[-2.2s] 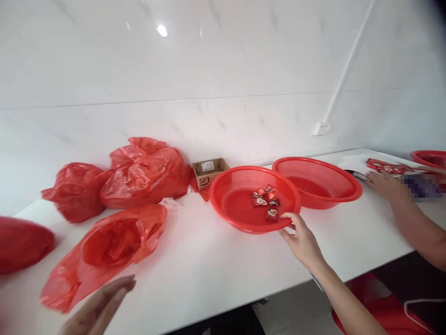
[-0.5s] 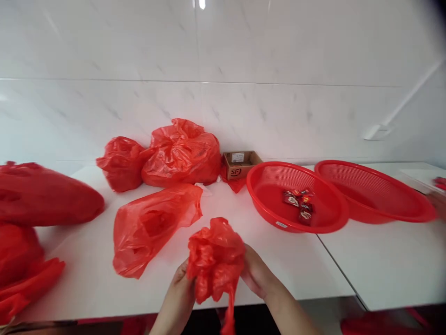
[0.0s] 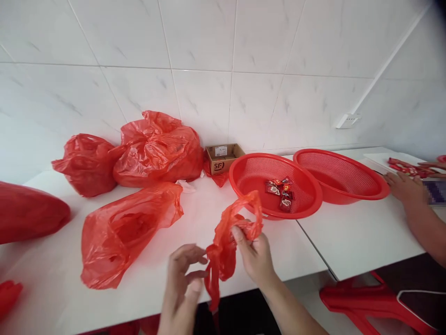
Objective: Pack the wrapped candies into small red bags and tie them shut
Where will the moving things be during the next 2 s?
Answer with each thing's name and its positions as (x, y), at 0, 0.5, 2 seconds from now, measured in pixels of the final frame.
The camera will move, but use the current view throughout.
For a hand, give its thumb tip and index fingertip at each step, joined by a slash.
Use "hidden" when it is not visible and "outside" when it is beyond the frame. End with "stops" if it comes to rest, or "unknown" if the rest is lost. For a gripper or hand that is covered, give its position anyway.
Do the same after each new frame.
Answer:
small red plastic bag: (229, 240) (217, 250) (223, 257)
left hand: (197, 269)/(193, 247) (169, 253)/(167, 251) (193, 275)/(201, 270)
right hand: (235, 229)/(240, 247) (252, 222)/(252, 225) (239, 248)/(228, 245)

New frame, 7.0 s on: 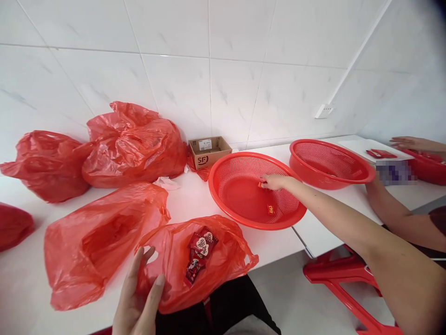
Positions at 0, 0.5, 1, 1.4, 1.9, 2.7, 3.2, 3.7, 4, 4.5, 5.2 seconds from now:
small red plastic bag: (195, 261) (194, 261) (192, 261) (192, 262) (189, 268) outside (167, 280) (167, 267) (170, 269) (182, 260) (191, 246)
orange-red wrapped candy: (262, 184) (226, 201) (185, 264) (185, 264) (185, 264) hidden hidden hidden hidden hidden hidden
orange-red wrapped candy: (271, 209) (271, 209) (270, 211) (248, 197) (180, 285) hidden hidden hidden hidden hidden hidden
right hand: (260, 187)/(261, 182) (227, 206)/(228, 202) (260, 213)/(257, 202) (249, 200)/(252, 198) (241, 270)/(228, 253) (251, 205)/(252, 192) (166, 222)/(149, 208) (274, 158)/(267, 145) (183, 239)/(176, 199) (191, 207)/(185, 203) (201, 183)/(199, 189)

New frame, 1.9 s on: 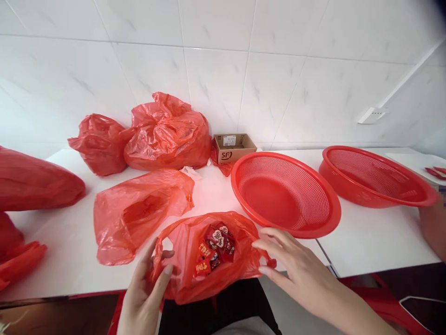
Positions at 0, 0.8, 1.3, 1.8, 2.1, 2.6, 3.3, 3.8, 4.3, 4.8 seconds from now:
small red plastic bag: (211, 254) (219, 323) (204, 258) (200, 246) (202, 249) (209, 244) (214, 234) (212, 231) (216, 242) (209, 240)
left hand: (173, 260)/(159, 240) (121, 274)/(146, 223) (212, 200)/(220, 211) (204, 191)/(198, 216) (210, 195)/(215, 210) (189, 215)/(212, 215) (181, 257)/(192, 231) (201, 249)/(211, 241) (201, 240)/(207, 231) (194, 240)/(204, 229)
right hand: (262, 268)/(250, 248) (300, 202)/(302, 189) (207, 205)/(194, 188) (329, 156)/(321, 142) (214, 224)/(210, 186) (222, 196)/(215, 191) (228, 176)/(224, 182) (222, 200)/(216, 197) (222, 213)/(219, 214) (218, 212)/(218, 215)

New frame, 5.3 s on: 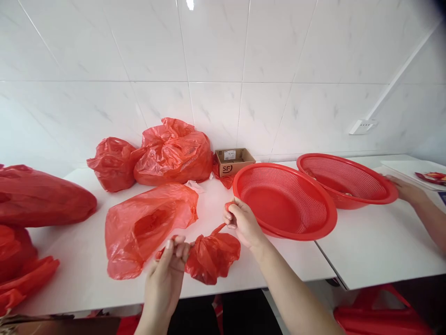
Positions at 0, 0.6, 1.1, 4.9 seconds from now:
small red plastic bag: (213, 256) (216, 259) (210, 238) hidden
left hand: (177, 239)/(185, 236) (205, 226)/(211, 239) (206, 241)/(205, 239) (86, 245)/(82, 234)
right hand: (226, 209)/(233, 210) (216, 204)/(215, 203) (218, 235)/(212, 222) unknown

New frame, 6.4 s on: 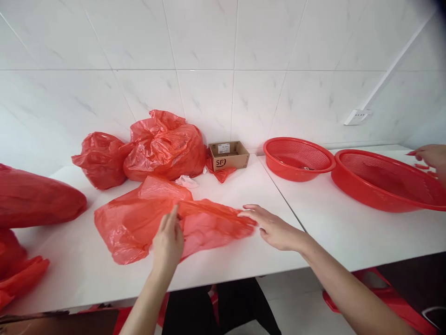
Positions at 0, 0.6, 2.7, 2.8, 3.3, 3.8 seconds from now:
red plastic basket: (298, 158) (298, 160) (296, 189) stops
small red plastic bag: (211, 226) (222, 254) hidden (221, 238) (218, 240) (219, 235)
red candy with white lettering: hidden hidden (277, 207) (276, 206) (271, 202) (215, 237)
left hand: (179, 222)/(177, 203) (193, 239)/(193, 226) unknown
right hand: (267, 231)/(241, 216) (290, 174)/(286, 169) (241, 247)/(223, 227) (249, 223)/(231, 204) (271, 203)/(270, 203) (242, 190)/(235, 175)

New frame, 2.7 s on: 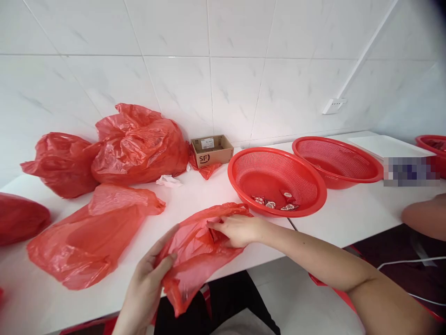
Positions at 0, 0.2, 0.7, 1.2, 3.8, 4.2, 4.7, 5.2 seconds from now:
red plastic basket: (277, 181) (277, 181) (277, 181) (277, 181) (277, 181) (277, 181) (277, 181) (278, 192)
small red plastic bag: hidden (201, 241) (198, 243) (197, 239) (193, 245) (189, 248) stops
red candy with white lettering: (259, 201) (258, 200) (254, 196) (191, 243) stops
dark red candy with heart label: (288, 207) (288, 207) (288, 207) hidden (253, 184) (204, 259) stops
red candy with round label: (288, 195) (288, 195) (288, 195) (288, 195) (288, 195) (285, 201) (244, 190) (196, 225)
right hand: (224, 246)/(206, 227) (228, 222)/(210, 204) (254, 196)/(254, 197) (220, 188)/(213, 172) (248, 187)/(249, 183) (275, 205)/(269, 194) (241, 185)/(242, 184) (272, 243)/(256, 227)

